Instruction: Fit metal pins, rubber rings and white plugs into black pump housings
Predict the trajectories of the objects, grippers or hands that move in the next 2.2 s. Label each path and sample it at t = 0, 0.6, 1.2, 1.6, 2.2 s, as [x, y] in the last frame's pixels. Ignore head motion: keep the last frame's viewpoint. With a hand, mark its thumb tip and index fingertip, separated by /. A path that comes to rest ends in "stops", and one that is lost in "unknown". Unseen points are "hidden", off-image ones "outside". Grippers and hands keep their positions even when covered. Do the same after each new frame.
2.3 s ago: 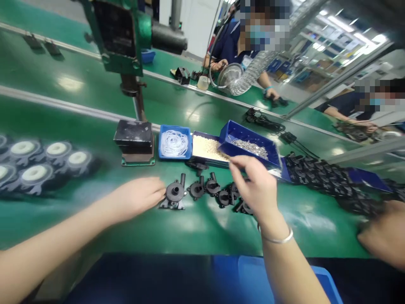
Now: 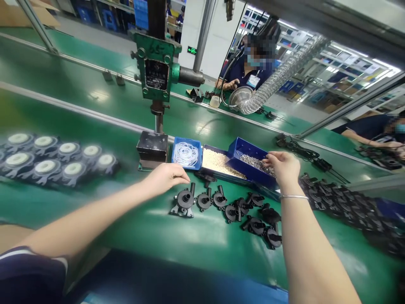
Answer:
small metal pin: [263, 160] [229, 177] [181, 208] [180, 208] [183, 211]
left hand: [190, 181]/[190, 185] [191, 188]/[191, 191] [179, 221]/[190, 194] stops
right hand: [267, 155]/[269, 154] [231, 181]/[231, 180] [186, 213]/[180, 213] [186, 213]/[179, 211] [189, 222]/[180, 216]

